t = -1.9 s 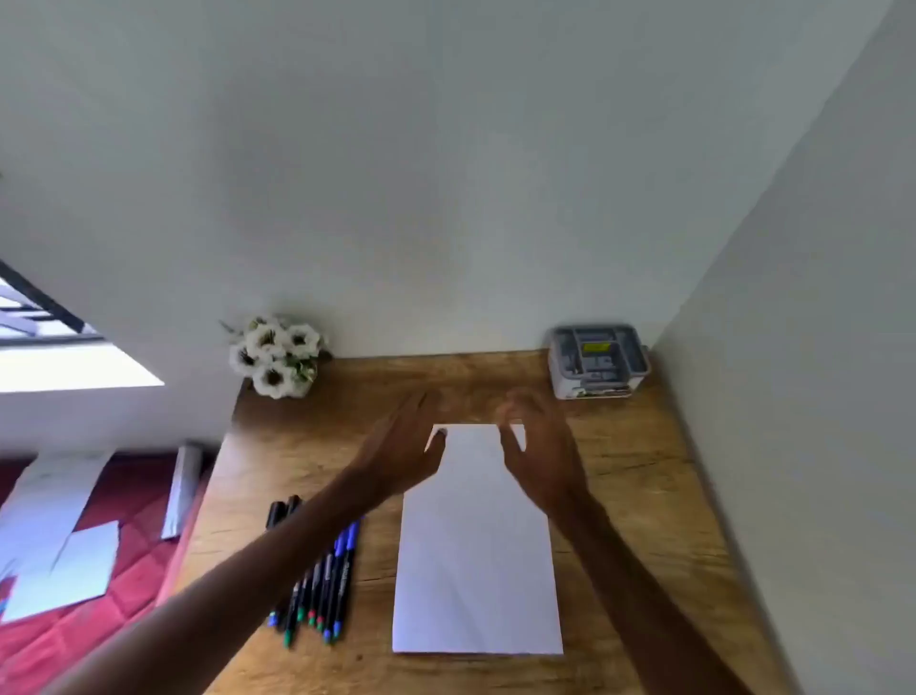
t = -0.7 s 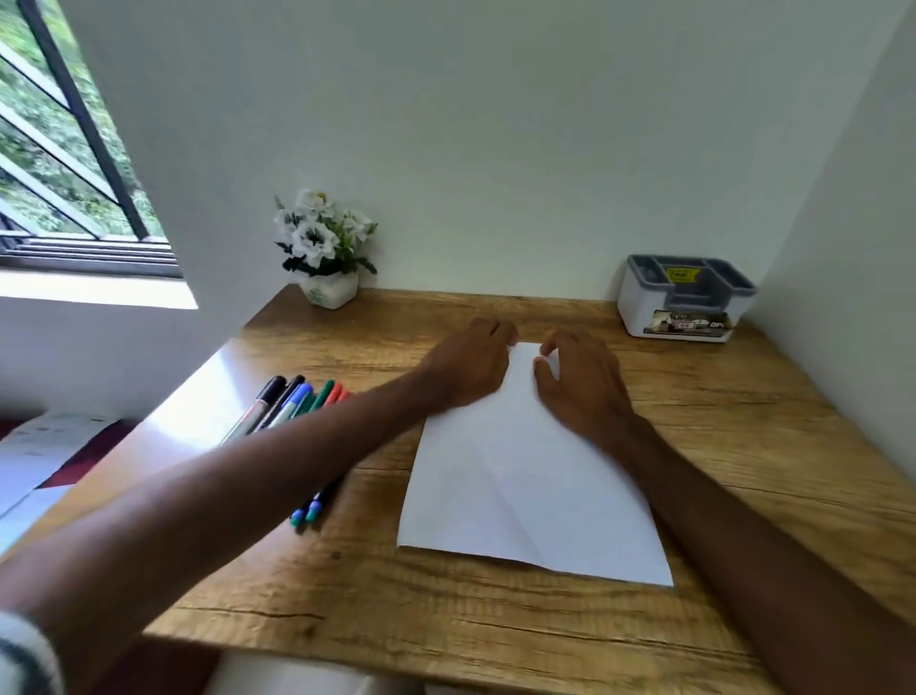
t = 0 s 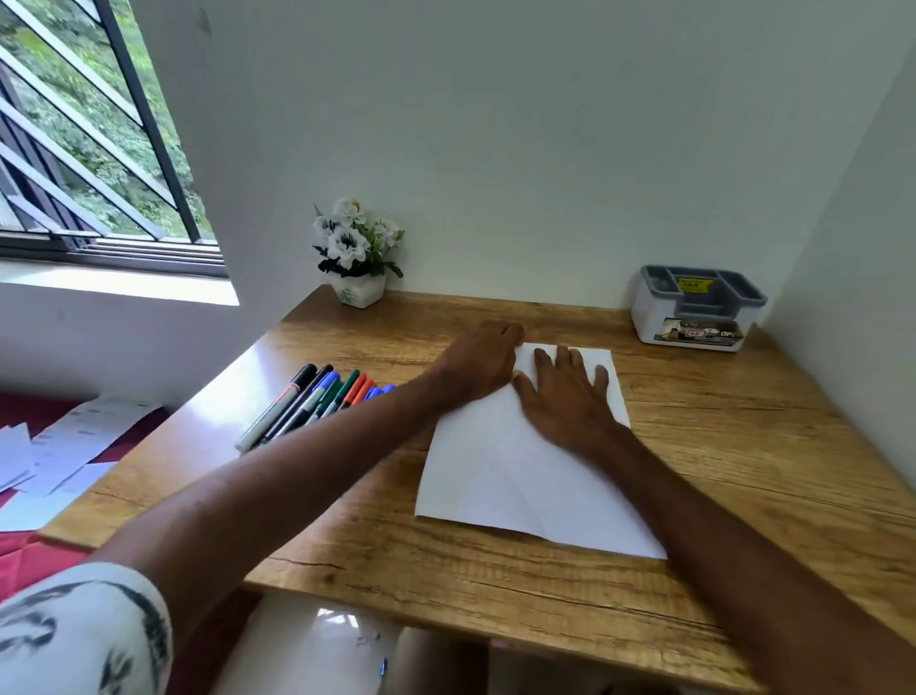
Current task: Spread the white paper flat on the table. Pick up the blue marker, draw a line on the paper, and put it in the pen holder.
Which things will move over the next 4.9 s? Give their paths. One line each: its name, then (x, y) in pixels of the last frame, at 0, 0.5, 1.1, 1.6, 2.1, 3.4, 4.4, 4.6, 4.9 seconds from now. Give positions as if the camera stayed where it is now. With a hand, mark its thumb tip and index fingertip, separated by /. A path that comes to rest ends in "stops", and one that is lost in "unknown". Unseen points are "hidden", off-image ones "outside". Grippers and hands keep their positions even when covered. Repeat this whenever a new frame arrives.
white paper sheet: (532, 456) (492, 428) (394, 383) (394, 383) (488, 421) (580, 469) stops
blue marker: (382, 397) (382, 397) (351, 437) (441, 335) (522, 326) (542, 337) (624, 321) (654, 297) (639, 300)
left hand: (506, 352)/(513, 344) (436, 313)/(429, 323) (403, 319)/(411, 325) (421, 323)/(435, 322) (460, 408)/(464, 391) (511, 340)/(526, 342) (509, 362)/(513, 359) (511, 390)/(521, 386) (509, 396)/(525, 385)
right hand: (521, 374)/(540, 352) (460, 347)/(464, 326) (399, 439)/(358, 423) (448, 362)/(441, 335) (510, 319)/(506, 328) (551, 347)/(544, 333) (593, 327)/(608, 315) (637, 302)/(664, 290) (629, 307)/(654, 299)

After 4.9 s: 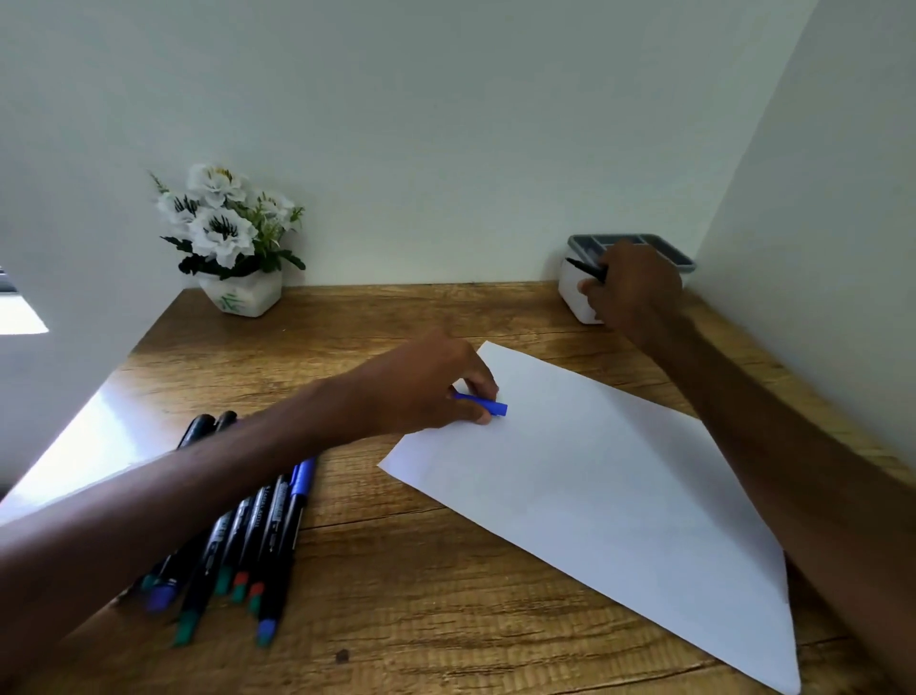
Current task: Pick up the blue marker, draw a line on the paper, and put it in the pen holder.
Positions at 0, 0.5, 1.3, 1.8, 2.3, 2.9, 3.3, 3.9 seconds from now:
blue marker: (597, 272) (554, 269) (542, 370) (536, 431) (524, 431) (513, 438) (521, 433) (527, 426)
gray and white pen holder: (624, 279) (595, 301) stops
left hand: (490, 409)/(502, 391) (488, 406)/(500, 390) (430, 435)/(454, 403) (436, 449)/(468, 417) (435, 443)/(469, 411) stops
right hand: (584, 280)/(606, 269) (531, 281)/(571, 252) (503, 348)/(487, 356) (471, 439)/(461, 432) (449, 452)/(442, 457) (439, 456)/(434, 459) (445, 456)/(439, 456) (453, 445)/(446, 454)

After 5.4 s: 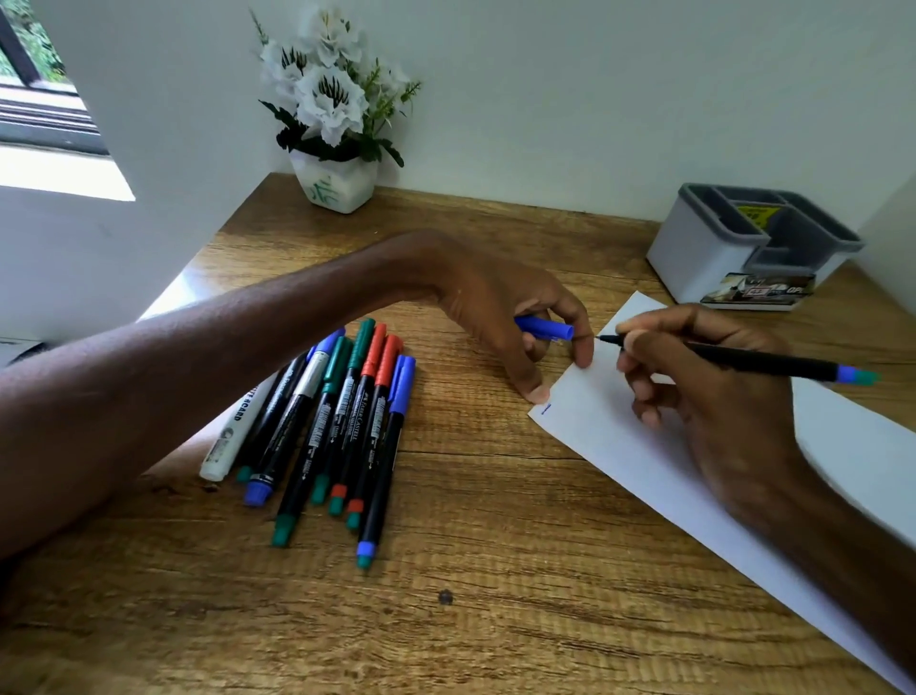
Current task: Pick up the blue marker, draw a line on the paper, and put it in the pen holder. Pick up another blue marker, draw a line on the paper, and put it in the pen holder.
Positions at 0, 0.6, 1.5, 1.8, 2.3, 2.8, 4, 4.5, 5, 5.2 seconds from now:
blue marker: (737, 360) (718, 324) (720, 311) (770, 316) (704, 272) (757, 209) (772, 212) stops
blue marker: (386, 457) (386, 457) (386, 457) (386, 457) (386, 457) (386, 457) (386, 457) (388, 461) (447, 364) (568, 244)
left hand: (541, 384)/(577, 360) (574, 315)/(598, 334) (600, 299)/(633, 314) (664, 301)/(701, 242) (635, 256)/(637, 261) (624, 304)/(638, 287) (587, 362)/(613, 346) (524, 304)/(533, 297) (524, 258)/(530, 264) (543, 240)/(554, 257)
right hand: (632, 341)/(622, 338) (693, 304)/(653, 293) (693, 281)/(658, 287) (737, 266)/(709, 344) (706, 254)/(678, 281) (742, 210)/(742, 190) (708, 180)/(732, 148) (437, 382)/(380, 373) (499, 336)/(464, 328) (552, 303)/(555, 279)

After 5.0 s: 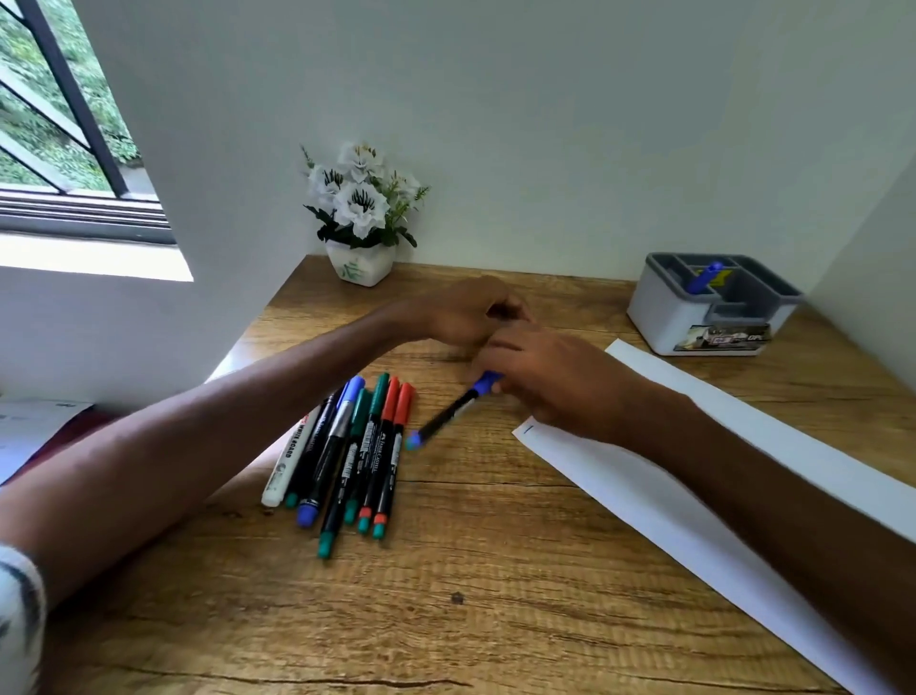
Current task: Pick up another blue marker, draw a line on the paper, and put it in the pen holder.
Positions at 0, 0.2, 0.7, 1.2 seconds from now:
blue marker: (455, 408) (547, 310) (595, 330) (614, 337)
left hand: (517, 319)/(523, 324) (531, 305)/(542, 318) (543, 337)/(560, 347) (572, 350)/(554, 351)
right hand: (498, 385)/(469, 378) (541, 356)/(541, 336) (579, 328)/(568, 329) (580, 332)/(572, 340)

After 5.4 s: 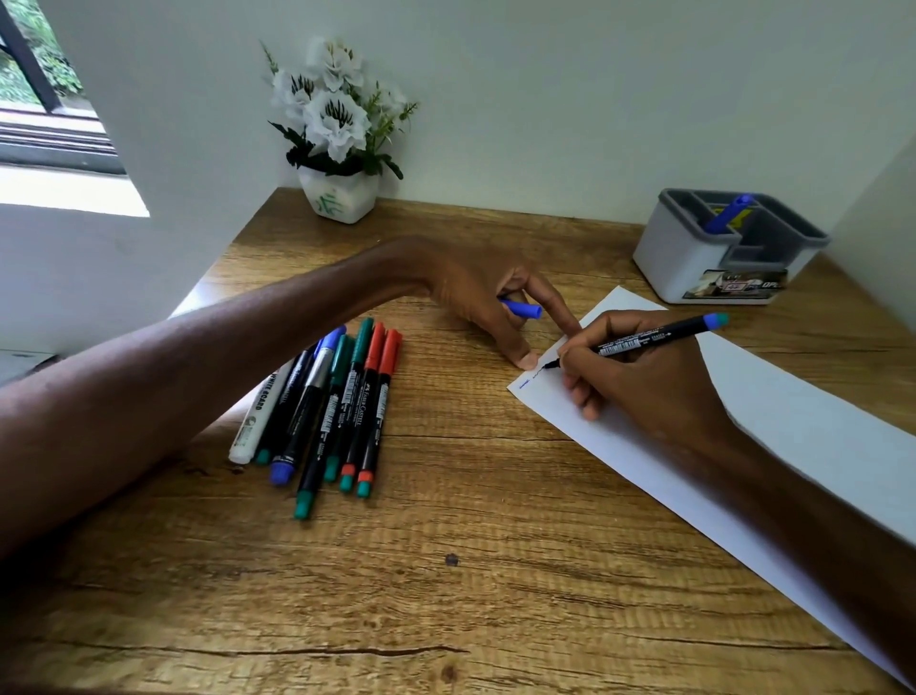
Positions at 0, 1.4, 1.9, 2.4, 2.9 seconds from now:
blue marker: (637, 341) (655, 295) (663, 296) (611, 272) (868, 157)
left hand: (531, 341)/(555, 334) (553, 278)/(576, 293) (588, 278)/(628, 263) (581, 223)/(572, 233) (577, 352)/(595, 332)
right hand: (568, 349)/(565, 357) (637, 286)/(625, 278) (621, 289)/(619, 286) (642, 279)/(634, 268) (878, 144)/outside

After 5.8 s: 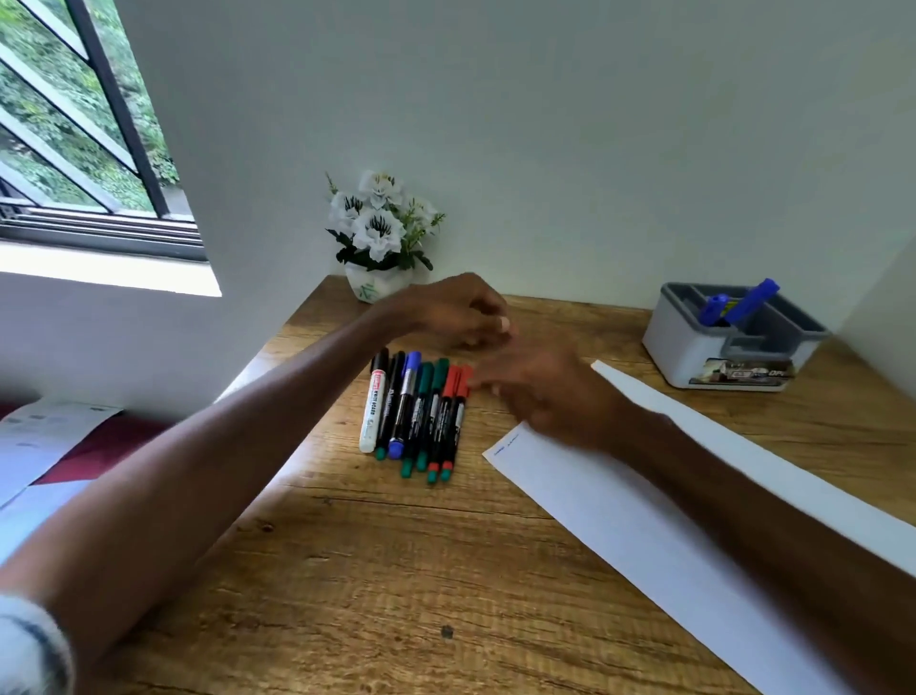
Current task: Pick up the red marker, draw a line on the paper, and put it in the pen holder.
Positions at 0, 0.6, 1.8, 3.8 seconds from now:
red marker: (457, 421) (464, 433) (635, 346) (648, 432)
left hand: (506, 322)/(510, 337) (516, 293)/(523, 301) (603, 333)/(623, 322) unknown
right hand: (498, 380)/(463, 375) (508, 413)/(460, 403) (611, 336)/(600, 320) (579, 432)/(571, 428)

